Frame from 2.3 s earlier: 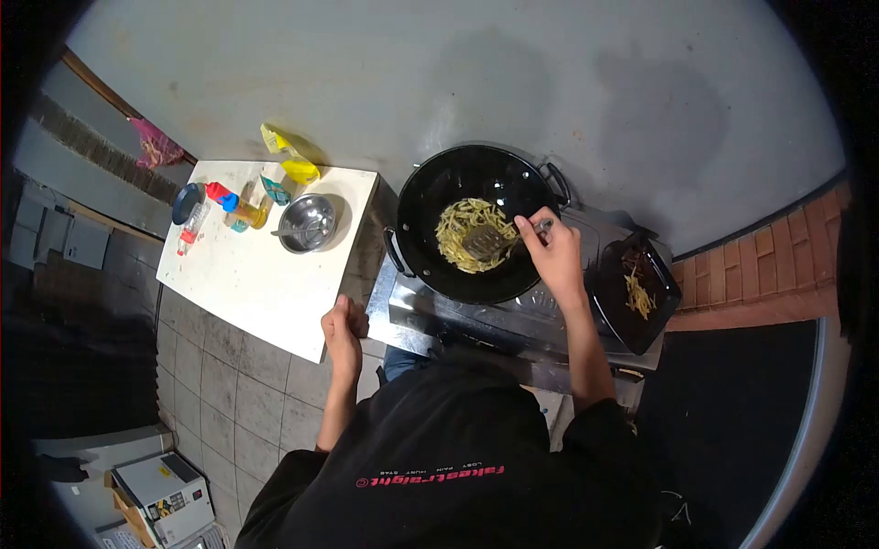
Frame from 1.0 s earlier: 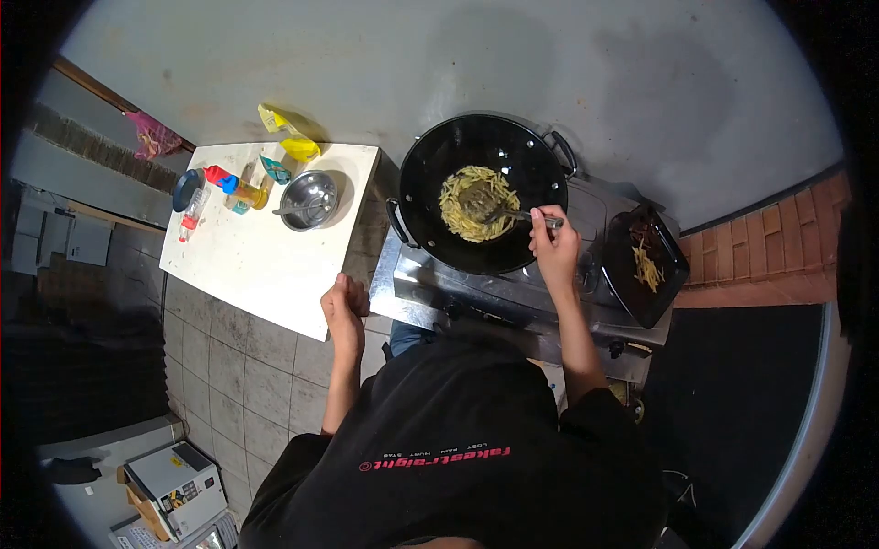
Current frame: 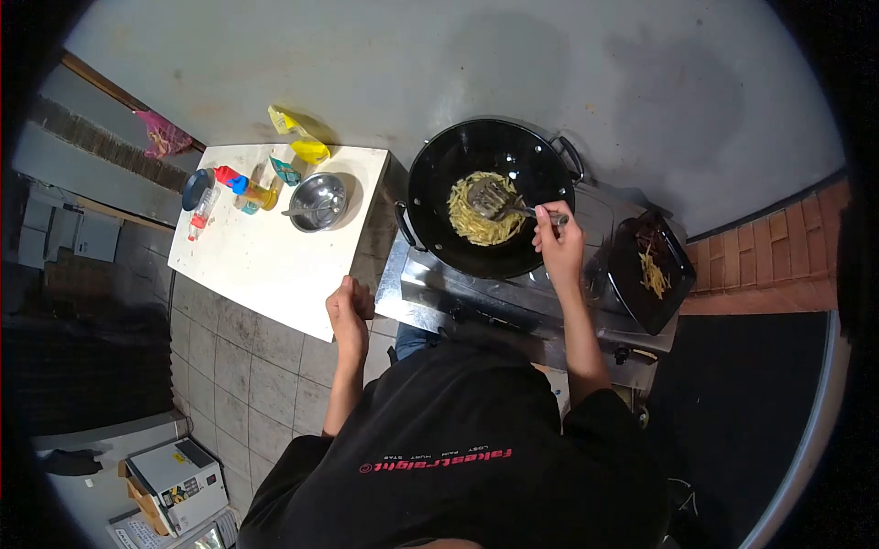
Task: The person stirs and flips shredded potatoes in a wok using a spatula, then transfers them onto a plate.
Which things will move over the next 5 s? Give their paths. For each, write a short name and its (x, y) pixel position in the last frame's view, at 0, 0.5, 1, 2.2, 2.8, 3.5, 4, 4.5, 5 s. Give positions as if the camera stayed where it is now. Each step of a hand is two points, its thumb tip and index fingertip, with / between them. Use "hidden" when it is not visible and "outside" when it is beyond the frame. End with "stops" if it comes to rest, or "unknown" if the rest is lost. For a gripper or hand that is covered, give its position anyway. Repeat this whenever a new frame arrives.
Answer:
slotted metal spatula: (514, 207) (518, 208) (522, 182) (512, 215) (505, 206) (525, 212) (508, 215) (490, 216) (503, 203)
right hand: (541, 208)/(540, 215) (546, 210)/(545, 215) (539, 223)/(543, 215) (546, 193)/(549, 203) (541, 196)/(542, 202) (572, 195)/(568, 206) (532, 226)/(532, 229) (512, 235)/(514, 238) (507, 238)/(516, 233)

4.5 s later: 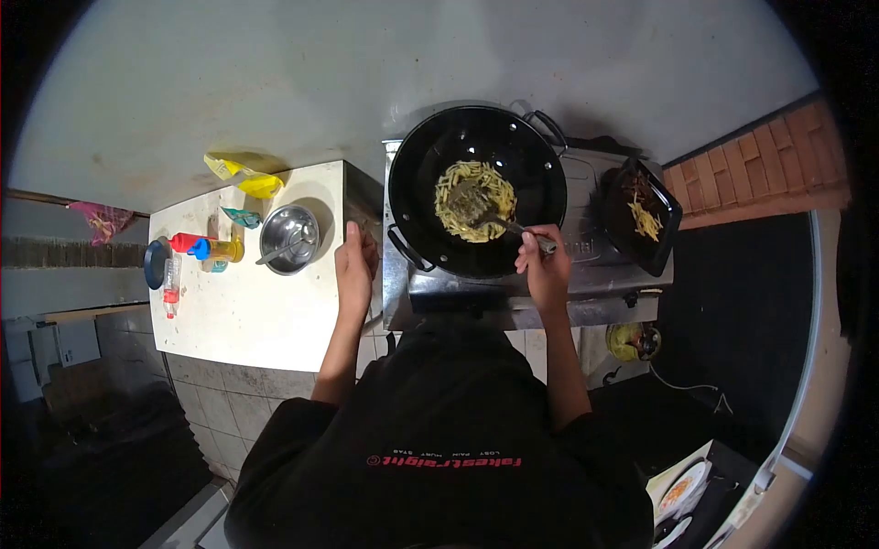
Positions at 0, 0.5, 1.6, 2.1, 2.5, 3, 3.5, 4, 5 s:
slotted metal spatula: (496, 220) (511, 208) (500, 222) (500, 219) (495, 209) (491, 221) (502, 204) (503, 214) (497, 214)
left hand: (355, 226)/(366, 260) (393, 232)/(392, 255) (385, 229)/(382, 247) (382, 230)/(378, 249) (365, 241)/(363, 259) (365, 238)/(364, 255) (372, 242)/(372, 259) (387, 239)/(385, 259) (381, 241)/(380, 261)
right hand: (525, 235)/(525, 237) (525, 243)/(531, 236) (512, 235)/(520, 237) (548, 221)/(534, 227) (554, 223)/(539, 224) (516, 236)/(511, 240) (560, 210)/(547, 215) (529, 232)/(522, 235) (553, 225)/(541, 230)

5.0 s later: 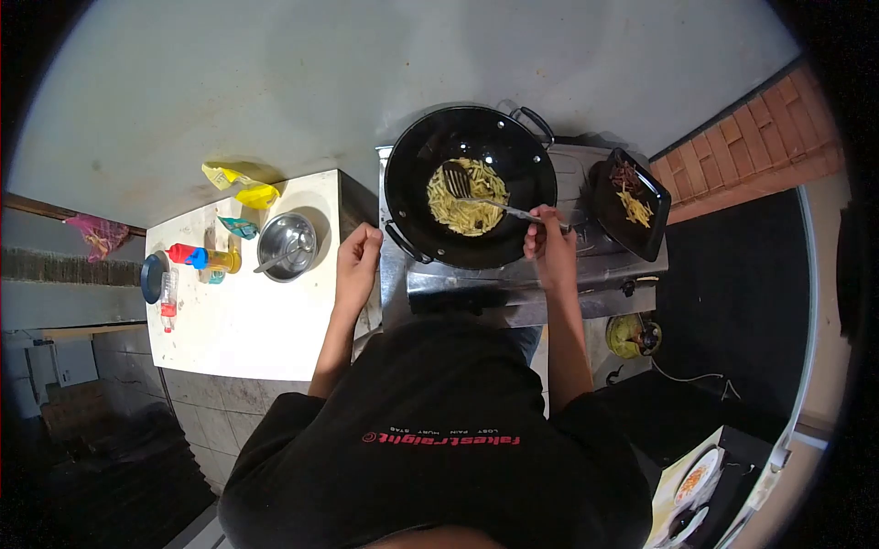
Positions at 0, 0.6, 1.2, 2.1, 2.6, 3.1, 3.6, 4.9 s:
right hand: (545, 208)/(534, 215) (520, 214)/(513, 220) (517, 212)/(511, 218) stops

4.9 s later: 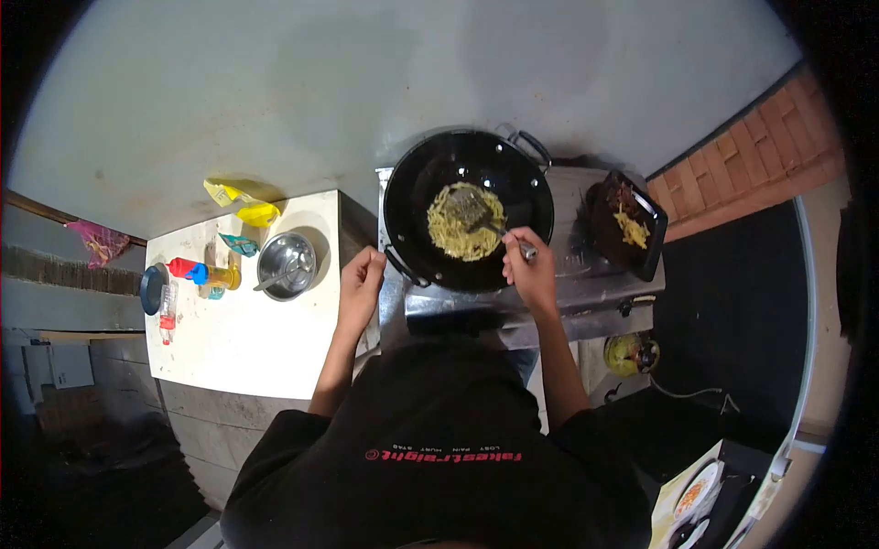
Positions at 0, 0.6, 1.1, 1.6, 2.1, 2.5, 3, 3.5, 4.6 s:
slotted metal spatula: (490, 225) (514, 192) (514, 203) (495, 213) (508, 216) (523, 222) (485, 271) (495, 262) (499, 273)
left hand: (383, 254)/(380, 276) (387, 259)/(380, 281) (370, 260)/(367, 286) (371, 260)/(371, 284) (389, 262)/(387, 286) (393, 263)/(391, 287) (388, 262)/(385, 287) (406, 266)/(403, 290) (386, 247)/(390, 279)
right hand: (509, 237)/(506, 243) (523, 196)/(534, 193) (501, 171)/(523, 171) (517, 201)/(520, 206) (537, 247)/(534, 239) (552, 261)/(551, 253) (519, 338)/(497, 317) (506, 317)/(497, 298) (523, 333)/(506, 315)

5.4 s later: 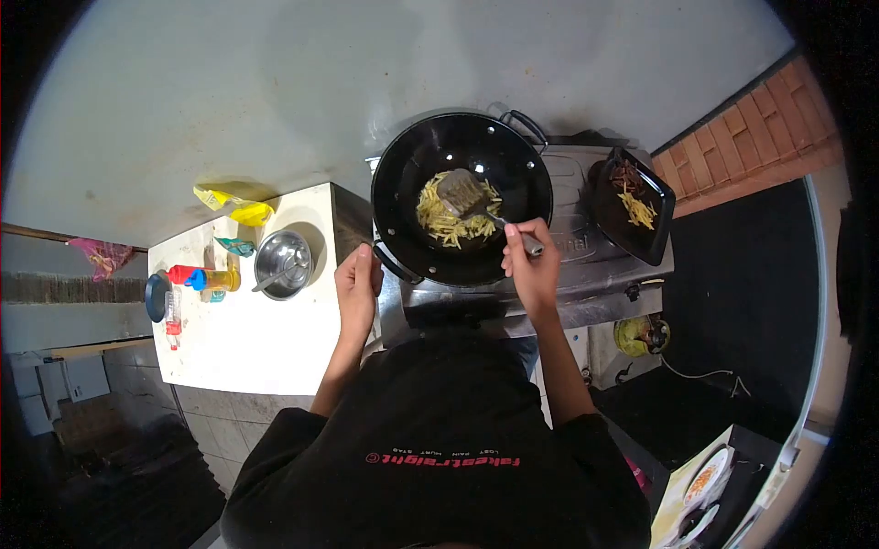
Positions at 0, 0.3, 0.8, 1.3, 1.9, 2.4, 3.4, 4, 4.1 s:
left hand: (364, 245)/(372, 277) (362, 243)/(370, 274) (350, 243)/(360, 275) (343, 246)/(355, 278) stops
right hand: (511, 228)/(514, 237) (505, 237)/(515, 247) (494, 250)/(498, 252) (509, 243)/(507, 246) (501, 238)/(498, 246) (501, 252)/(506, 251) (505, 221)/(502, 234) (503, 215)/(499, 222) (500, 218)/(496, 223)

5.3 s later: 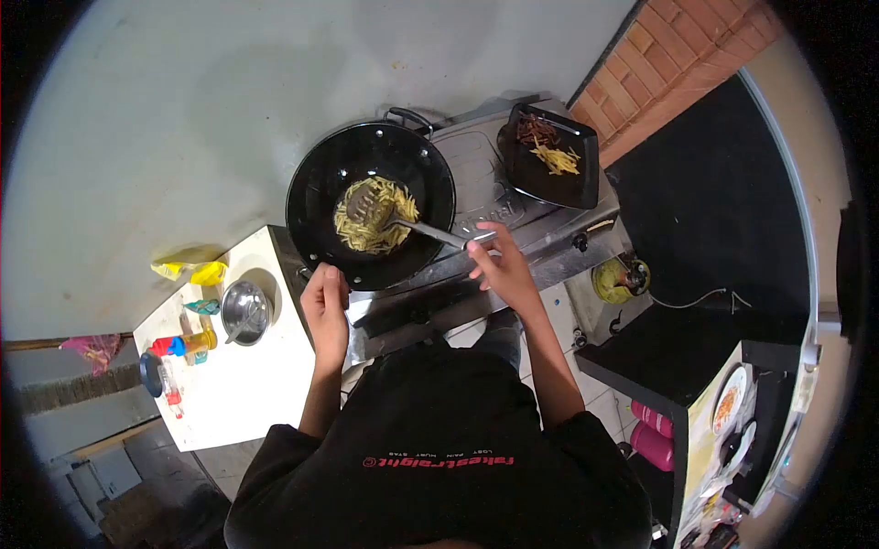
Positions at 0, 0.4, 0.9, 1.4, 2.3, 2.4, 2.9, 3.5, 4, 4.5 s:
slotted metal spatula: (411, 225) (408, 224) (408, 224) (404, 225) (382, 206) (387, 207) (381, 209) (386, 218) (392, 214) (404, 224)
left hand: (332, 269)/(342, 294) (378, 331)/(381, 308) (451, 394)/(459, 385) (345, 375)/(349, 371) (344, 357)/(346, 354) (332, 359)/(334, 356) (296, 363)/(296, 361) (314, 329)/(313, 327) (302, 324)/(302, 322) (299, 330)/(298, 329)
right hand: (472, 246)/(479, 230) (520, 259)/(514, 239) (514, 280)/(500, 249) (436, 253)/(442, 226) (401, 234)/(391, 230) (404, 243)/(390, 239) (392, 212)/(395, 217) (412, 198)/(416, 204) (410, 210)/(417, 216) (452, 256)/(429, 253)

